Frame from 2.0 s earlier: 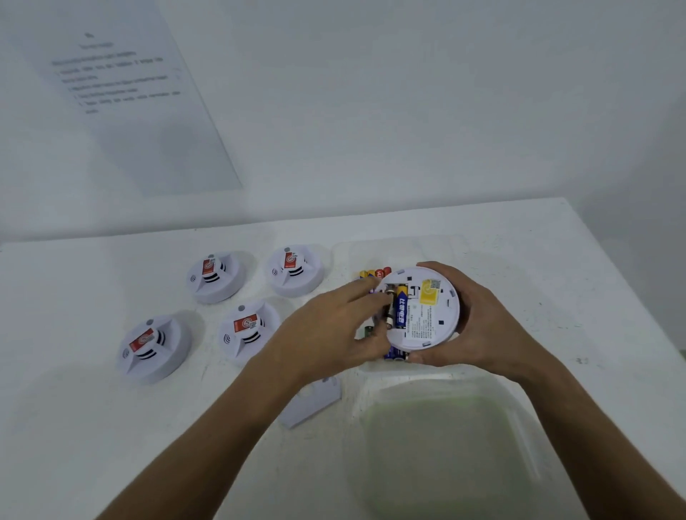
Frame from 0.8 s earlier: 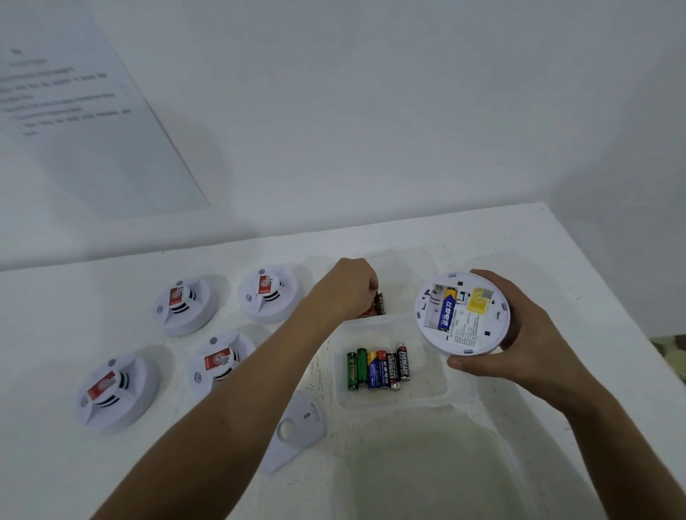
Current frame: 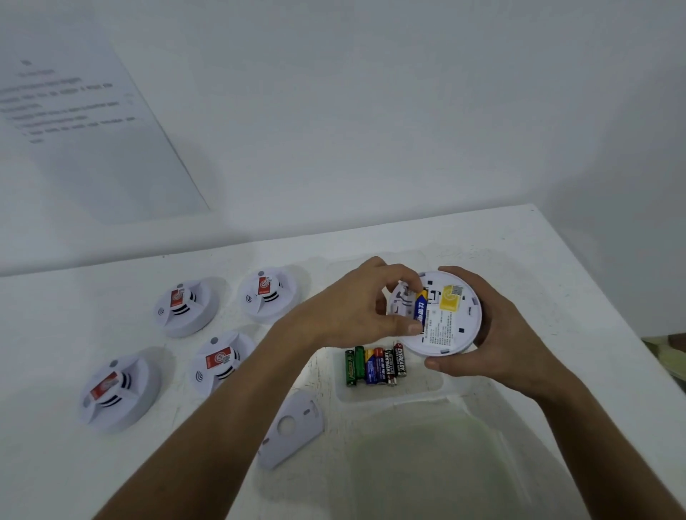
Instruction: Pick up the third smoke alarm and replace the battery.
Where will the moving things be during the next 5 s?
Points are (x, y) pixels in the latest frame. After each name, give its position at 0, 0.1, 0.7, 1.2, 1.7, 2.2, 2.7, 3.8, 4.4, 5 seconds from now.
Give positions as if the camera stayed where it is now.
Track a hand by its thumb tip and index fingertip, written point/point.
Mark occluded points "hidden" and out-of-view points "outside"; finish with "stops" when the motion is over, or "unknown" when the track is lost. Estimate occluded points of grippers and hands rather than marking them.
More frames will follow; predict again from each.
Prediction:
white smoke alarm: (439, 313) (438, 313) (448, 302) (467, 313) (477, 319) (489, 353) (491, 357) (456, 351) (456, 355) (496, 356)
blue and yellow battery: (420, 308) (419, 308) (422, 288) (388, 305) stops
black and silver battery: (400, 359) (400, 359) (400, 359) (400, 359) (400, 359) (411, 364) (417, 356) (428, 343) (425, 348) (465, 347)
left hand: (422, 323)/(424, 287) (421, 325)/(425, 288) (427, 274)/(419, 262) (389, 287)/(381, 279) (409, 320)/(398, 313) (418, 376)/(403, 347) (410, 359)/(409, 353) (421, 351)/(424, 346) (438, 371)/(409, 303) (400, 367)/(388, 342)
right hand: (429, 365)/(432, 279) (429, 364)/(434, 279) (437, 348)/(443, 270) (459, 363)/(465, 282) (463, 375)/(474, 288) (476, 412)/(486, 317) (483, 417)/(486, 321) (444, 406)/(450, 312) (451, 412)/(451, 312) (491, 416)/(491, 319)

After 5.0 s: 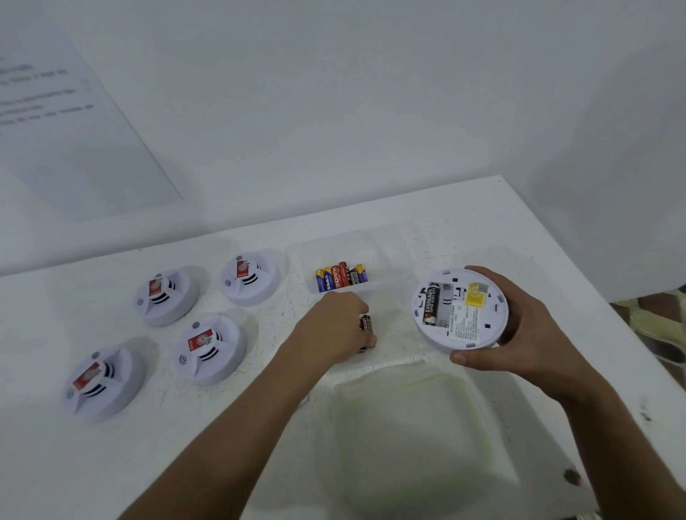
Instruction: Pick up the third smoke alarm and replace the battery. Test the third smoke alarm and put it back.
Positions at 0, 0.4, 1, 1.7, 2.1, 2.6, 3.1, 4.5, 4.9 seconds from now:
white smoke alarm: (461, 311) (457, 316) (442, 315) (392, 330) (371, 333) (336, 329) (328, 351) outside outside
white plastic alarm cover plate: (271, 386) (271, 386) (271, 386) (271, 386) (271, 386) (271, 386) (244, 426) outside outside
black and silver battery: (431, 303) (429, 310) (414, 309) (361, 341) (340, 338) (302, 336) (291, 364) hidden hidden
black and silver battery: (366, 327) (369, 329) (370, 274) (374, 334) (355, 334) (317, 332) (308, 357) hidden hidden
left hand: (377, 333)/(365, 312) (389, 344)/(363, 334) (375, 283)/(372, 267) (387, 304)/(381, 284) (360, 389)/(358, 296) (303, 395)/(277, 306) (275, 444)/(251, 413) outside outside
right hand: (458, 365)/(456, 278) (453, 370)/(453, 285) (439, 368)/(438, 280) (395, 384)/(383, 289) (381, 389)/(365, 291) (346, 387)/(325, 294) (344, 415)/(315, 316) (1, 517)/(6, 398) outside

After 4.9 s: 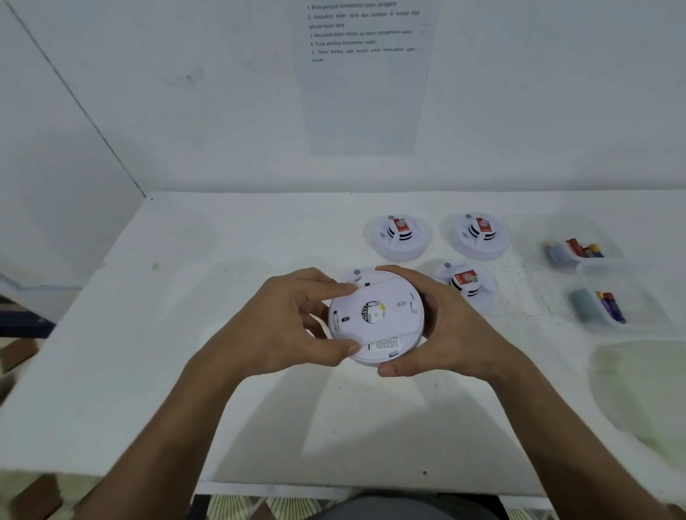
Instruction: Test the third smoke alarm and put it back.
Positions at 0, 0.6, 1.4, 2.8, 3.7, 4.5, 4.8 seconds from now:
white smoke alarm: (376, 317) (370, 300) (381, 292) (382, 283) (379, 280) stops
white plastic alarm cover plate: (374, 312) (386, 302) hidden hidden hidden hidden hidden
left hand: (356, 352)/(359, 292) (346, 301)/(349, 239) (369, 335)/(371, 262) (374, 322)/(374, 254) (370, 317)/(365, 244) stops
right hand: (381, 367)/(367, 281) (371, 350)/(368, 259) (384, 343)/(386, 256) (385, 332)/(387, 249) (382, 328)/(386, 248) stops

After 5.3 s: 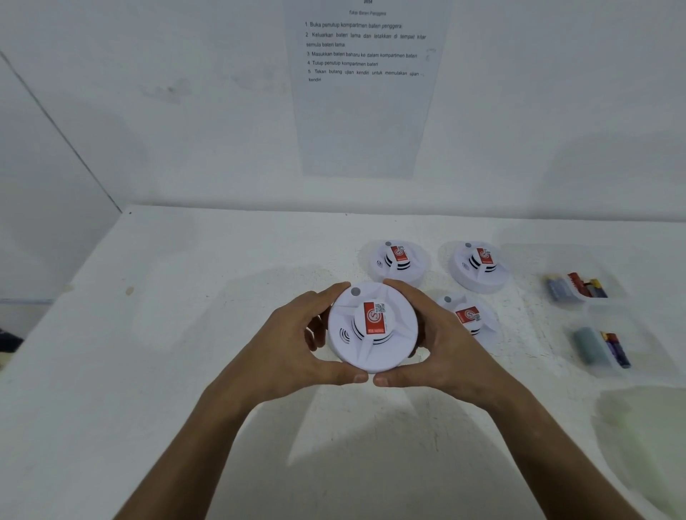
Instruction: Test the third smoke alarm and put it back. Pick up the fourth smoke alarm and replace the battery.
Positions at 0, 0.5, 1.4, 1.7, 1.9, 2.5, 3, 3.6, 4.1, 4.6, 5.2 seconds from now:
white smoke alarm: (373, 327) (365, 309) (317, 268) (317, 265) (313, 270) stops
white smoke alarm: (398, 263) (398, 263) (398, 263) (398, 263) (398, 263) (399, 264) (494, 265) (616, 314) (632, 328) outside outside
white plastic alarm cover plate: hidden hidden hidden hidden hidden hidden (465, 263) (563, 304) (586, 321) (533, 377) (516, 401)
blue and yellow battery: hidden hidden hidden hidden hidden hidden hidden hidden hidden (642, 335) (660, 355)
blue and yellow battery: hidden hidden hidden hidden hidden hidden hidden hidden hidden (661, 339) (666, 353)
left hand: (366, 374)/(358, 287) (359, 355)/(354, 269) (315, 296)/(308, 262) (314, 290)/(304, 253) (339, 270)/(328, 226) (385, 291)/(377, 269) (462, 277)/(460, 229) (587, 341)/(580, 276) (631, 367)/(606, 314) (585, 422)/(543, 376) (669, 371)/(659, 334)
right hand: (375, 377)/(379, 288) (367, 358)/(372, 271) (328, 294)/(332, 267) (323, 291)/(330, 254) (350, 277)/(363, 225) (398, 295)/(410, 238) (482, 312)/(480, 230) (596, 374)/(600, 268) (605, 381)/(595, 283) (681, 408)/(664, 308) outside/(657, 311)

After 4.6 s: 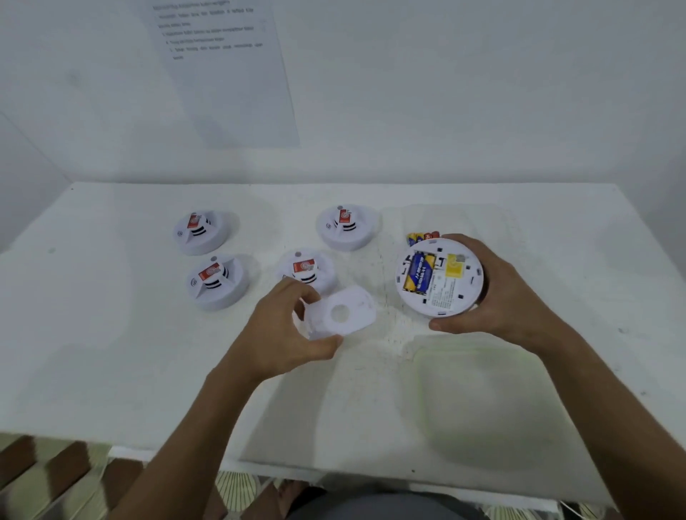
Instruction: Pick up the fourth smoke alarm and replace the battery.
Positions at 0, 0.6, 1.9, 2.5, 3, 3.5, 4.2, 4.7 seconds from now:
white smoke alarm: (441, 278) (454, 294) (578, 190) (596, 197) (601, 189) (608, 184) (618, 152) (608, 153)
white plastic alarm cover plate: (340, 313) (351, 340) stops
blue and yellow battery: (414, 271) (406, 285) (505, 223) (461, 247) (470, 239) stops
blue and yellow battery: (426, 273) (419, 285) (517, 232) (545, 238) (537, 235) (523, 239) (527, 218) (526, 220)
left hand: (340, 342)/(321, 306) (401, 296)/(406, 265) (495, 221)/(491, 220) (465, 230)/(462, 236) (491, 209)/(497, 205) (513, 260)/(514, 233) (515, 220)/(519, 208) (524, 239)/(527, 208)
right hand: (433, 334)/(433, 246) (432, 339)/(422, 248) (514, 284)/(527, 208) (541, 290)/(557, 218) (534, 287)/(546, 213) (526, 280)/(529, 214) (540, 263)/(536, 191) (529, 261)/(532, 194)

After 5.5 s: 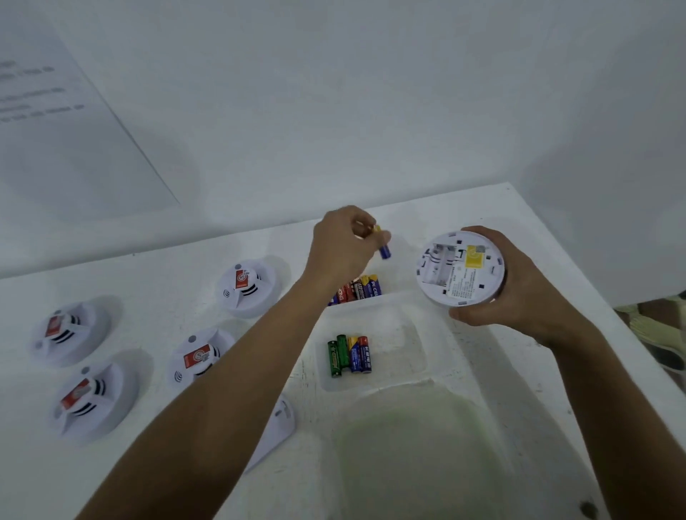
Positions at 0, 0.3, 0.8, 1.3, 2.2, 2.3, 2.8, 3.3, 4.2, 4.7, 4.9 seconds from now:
white smoke alarm: (460, 269) (462, 279) (455, 309) (464, 336) (424, 348) (426, 346) (415, 332) (431, 335) (450, 335) (470, 336) (446, 334)
blue and yellow battery: (382, 242) (383, 288) (384, 284) (384, 284) (384, 284) (384, 284) (384, 284) (384, 284) (384, 284) (384, 284) hidden
blue and red battery: (364, 354) (364, 354) (365, 355) (377, 348) (405, 337) (407, 340) (398, 329) (415, 329) (433, 327) (453, 328) (429, 327)
blue and yellow battery: (355, 354) (355, 354) (355, 354) (355, 354) (355, 354) (355, 354) (355, 354) (354, 356) (390, 369) (390, 329) (384, 289)
left hand: (389, 230)/(375, 225) (391, 276)/(379, 271) (377, 345)/(368, 323) (385, 356)/(382, 341) (420, 354)/(411, 306) (414, 404)/(408, 306) (386, 370)/(384, 317) (357, 366)/(348, 332) (395, 361)/(393, 328) (396, 331)/(404, 316) (388, 288)/(392, 265)
right hand: (453, 318)/(453, 239) (458, 331)/(455, 250) (453, 364)/(448, 273) (462, 391)/(452, 297) (426, 403)/(408, 300) (427, 402)/(408, 298) (418, 389)/(399, 294) (435, 389)/(419, 295) (448, 389)/(439, 296) (468, 393)/(460, 296) (442, 394)/(437, 293)

